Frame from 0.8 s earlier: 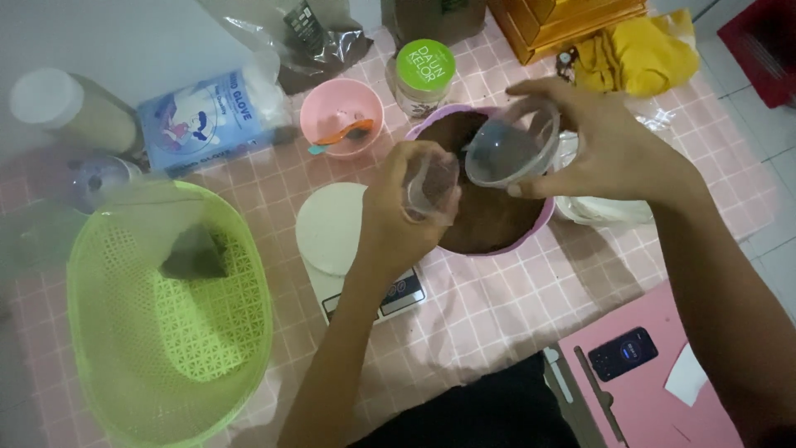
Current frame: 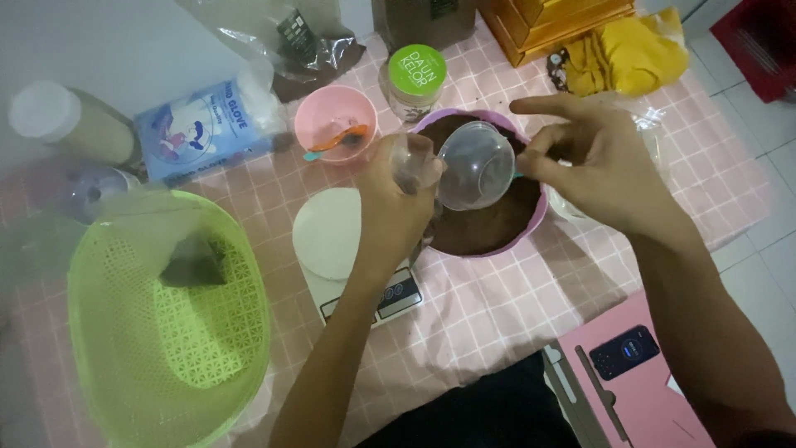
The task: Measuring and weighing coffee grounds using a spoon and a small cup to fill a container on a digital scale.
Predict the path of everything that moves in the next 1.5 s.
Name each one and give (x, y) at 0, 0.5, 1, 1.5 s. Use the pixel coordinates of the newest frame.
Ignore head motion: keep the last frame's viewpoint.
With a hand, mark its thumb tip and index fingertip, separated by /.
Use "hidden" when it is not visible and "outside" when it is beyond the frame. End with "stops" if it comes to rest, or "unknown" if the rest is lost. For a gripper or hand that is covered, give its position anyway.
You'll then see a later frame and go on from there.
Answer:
clear plastic cup: (475, 165) (463, 166) (457, 183) (388, 193)
small clear plastic bag: (414, 165) (412, 168) (389, 188) (316, 221)
left hand: (440, 163)/(431, 147) (438, 165)/(429, 150) (416, 180)/(404, 166) (341, 205)/(320, 179)
right hand: (516, 159)/(508, 109) (518, 174)/(540, 75) (454, 181)/(462, 98) (373, 217)/(372, 205)

